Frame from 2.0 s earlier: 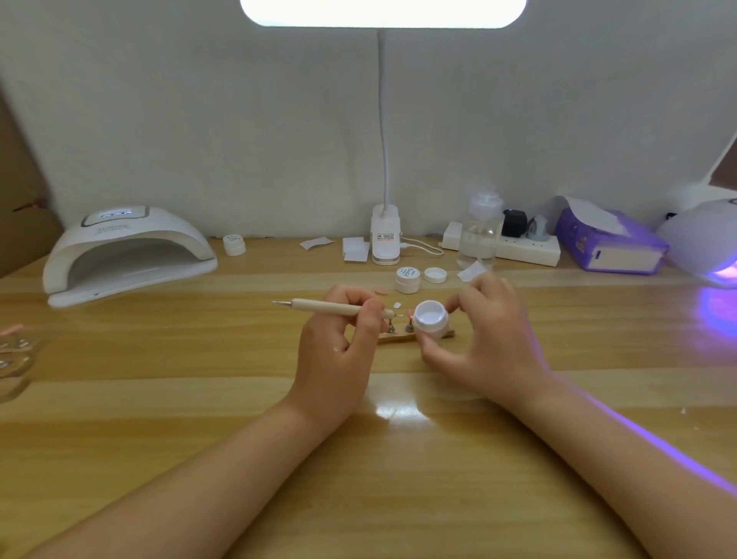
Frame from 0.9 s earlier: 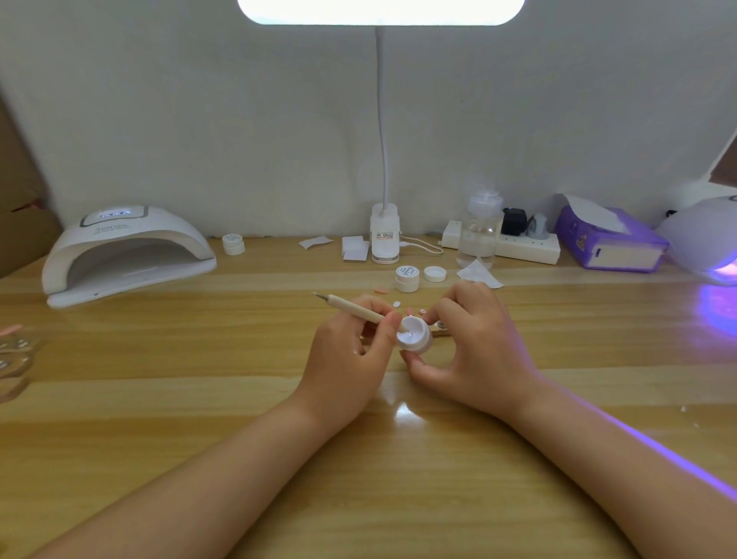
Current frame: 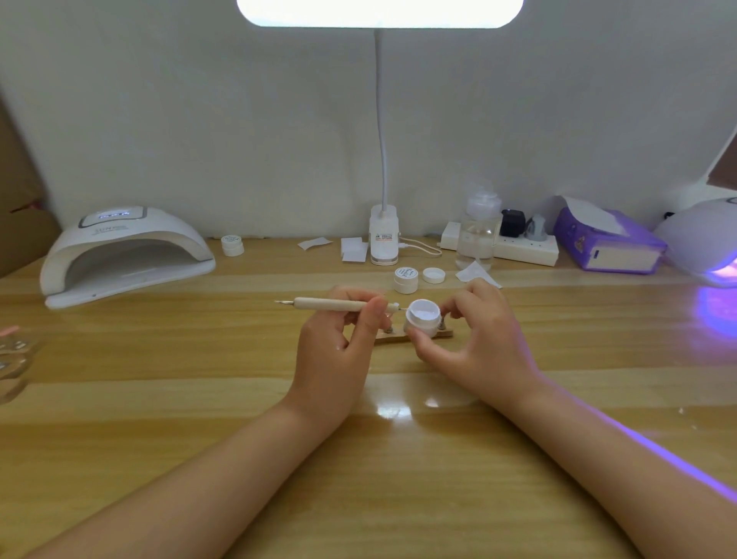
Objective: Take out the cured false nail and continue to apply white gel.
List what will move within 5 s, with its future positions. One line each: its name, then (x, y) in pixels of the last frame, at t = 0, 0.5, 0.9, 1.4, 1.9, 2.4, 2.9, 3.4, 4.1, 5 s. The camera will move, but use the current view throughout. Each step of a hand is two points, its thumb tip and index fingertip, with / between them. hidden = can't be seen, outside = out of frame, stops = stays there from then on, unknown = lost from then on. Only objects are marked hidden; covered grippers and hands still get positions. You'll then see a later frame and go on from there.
open jar of white gel: (423, 317) (475, 293) (470, 312) stops
right hand: (411, 333)/(438, 321) (463, 294)/(489, 289) (462, 311)/(481, 312) (427, 324)/(429, 328) (425, 317)/(432, 334) (425, 317)/(438, 335) (412, 321)/(411, 323) (419, 321)/(424, 331) (417, 316)/(420, 327) (418, 323)/(416, 323)

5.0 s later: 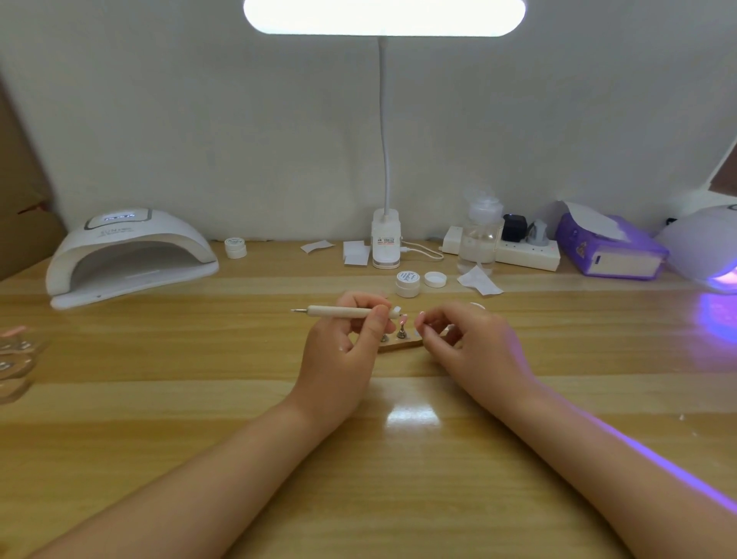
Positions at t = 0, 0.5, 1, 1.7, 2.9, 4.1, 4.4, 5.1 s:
cream double-ended dotting tool: (348, 312) (356, 317) (359, 318) stops
left hand: (385, 305)/(392, 309) (394, 312)/(403, 313) (396, 314)/(403, 315) stops

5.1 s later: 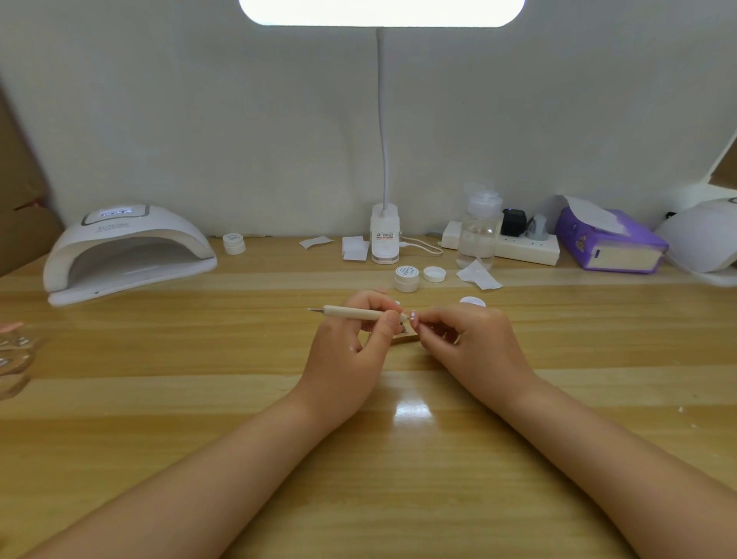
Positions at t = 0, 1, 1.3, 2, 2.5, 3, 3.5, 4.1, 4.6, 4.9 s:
cream double-ended dotting tool: (360, 313) (360, 313) (350, 309) (350, 309) (348, 308) (349, 308) (350, 309) (339, 304) (359, 310) (360, 310)
open jar of white gel: (472, 307) (472, 307) (472, 307) (472, 307) (472, 307) (472, 309) (480, 307) (426, 313) (415, 325) (414, 326)
left hand: (397, 310)/(405, 313) (397, 310)/(405, 313) (385, 302)/(394, 305) (384, 301)/(392, 304) (383, 301)/(389, 302) (382, 303)/(391, 305) (383, 304)/(392, 306) (377, 294)/(385, 301) (389, 304)/(396, 314) (391, 306)/(398, 315)
right hand: (417, 325)/(408, 321) (417, 324)/(407, 317) (416, 321)/(409, 317) (418, 321)/(414, 322) (427, 316)/(435, 330) (468, 317)/(494, 300) (472, 308)/(487, 314) (428, 329)/(446, 303) (417, 341)/(434, 313) (417, 341)/(432, 313)

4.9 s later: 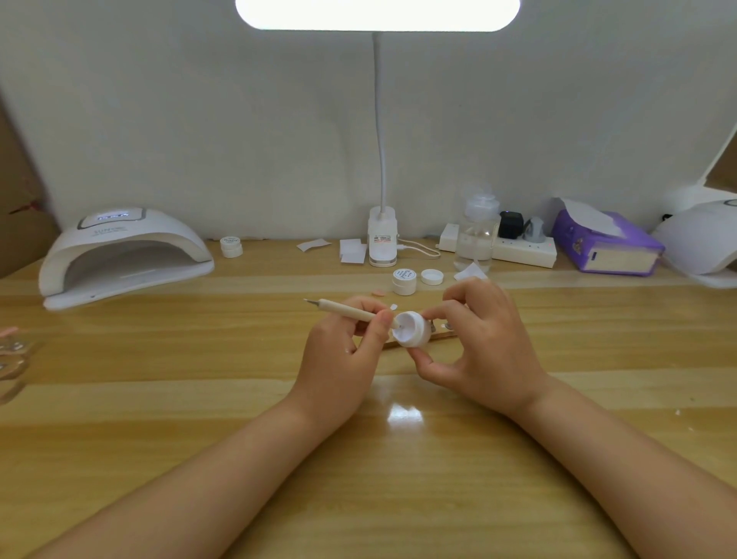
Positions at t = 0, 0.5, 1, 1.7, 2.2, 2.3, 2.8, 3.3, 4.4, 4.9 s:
cream double-ended dotting tool: (357, 313) (342, 310) (341, 313) (340, 313) (333, 303) (326, 295) (307, 290) (315, 296) (321, 292) (327, 297)
open jar of white gel: (411, 330) (414, 324) (418, 316) (420, 315) (419, 317) (421, 313) (467, 284) (484, 302) stops
left hand: (388, 309)/(395, 319) (379, 302)/(388, 306) (380, 308)/(384, 309) (377, 306)/(381, 307) (373, 288)/(372, 293) (360, 281)/(364, 294) (329, 274)/(340, 294) (342, 282)/(350, 291) (343, 278)/(359, 296) (356, 284)/(366, 297)
right hand: (415, 344)/(430, 316) (417, 339)/(435, 314) (418, 335)/(435, 306) (419, 333)/(436, 305) (416, 335)/(435, 310) (420, 332)/(438, 308) (459, 296)/(483, 288) (482, 299)/(496, 302) (417, 323)/(413, 329) (413, 326)/(414, 332)

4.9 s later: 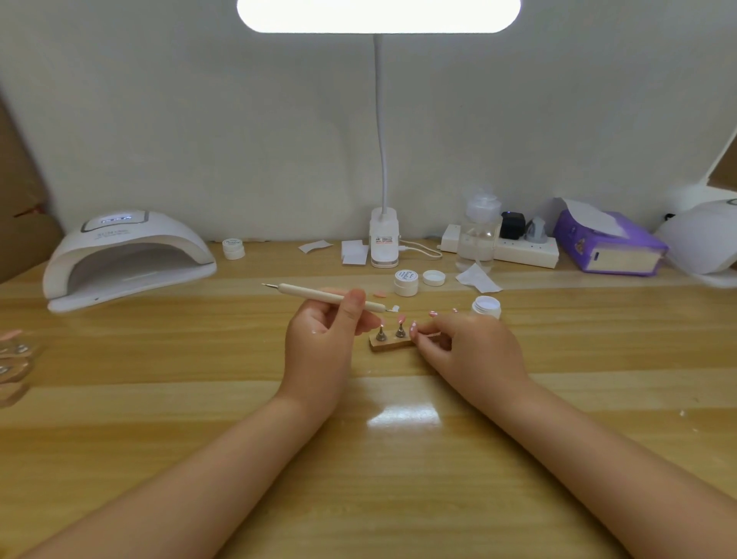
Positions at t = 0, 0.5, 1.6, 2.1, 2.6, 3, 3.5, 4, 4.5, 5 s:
cream double-ended dotting tool: (329, 299) (354, 317) (359, 318) (358, 318) (360, 319) (359, 318) (350, 315) (357, 319) stops
left hand: (358, 286)/(368, 299) (391, 308)/(395, 312) (396, 312)/(406, 315) (395, 313)/(404, 314) (397, 312)/(405, 315) (397, 311)/(404, 315) (391, 303)/(397, 305) (395, 314)/(403, 318) stops

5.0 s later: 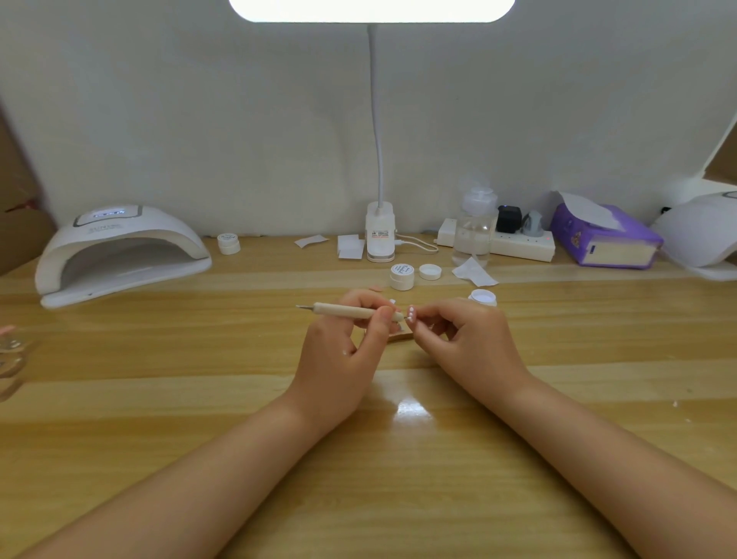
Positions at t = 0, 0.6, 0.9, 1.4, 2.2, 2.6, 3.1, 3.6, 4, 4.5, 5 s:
cream double-ended dotting tool: (352, 311) (353, 312) (346, 310) (355, 312) (354, 312) (345, 310) (334, 306) (338, 306) stops
left hand: (390, 305)/(400, 310) (390, 305)/(400, 309) (385, 299)/(390, 304) (392, 307)/(402, 309) (392, 305)/(400, 309) (381, 300)/(391, 304) (366, 292)/(376, 284) (372, 293)/(379, 289) (371, 294)/(379, 290) (372, 297)/(380, 294) (374, 299)/(383, 297)
right hand: (410, 320)/(402, 316) (411, 320)/(403, 318) (411, 317)/(405, 320) (411, 320)/(405, 317) (411, 319)/(403, 316) (411, 318)/(406, 319) (414, 315)/(411, 314) (416, 318)/(411, 322) (415, 321)/(431, 337) (472, 304)/(509, 282) (470, 297)/(493, 287)

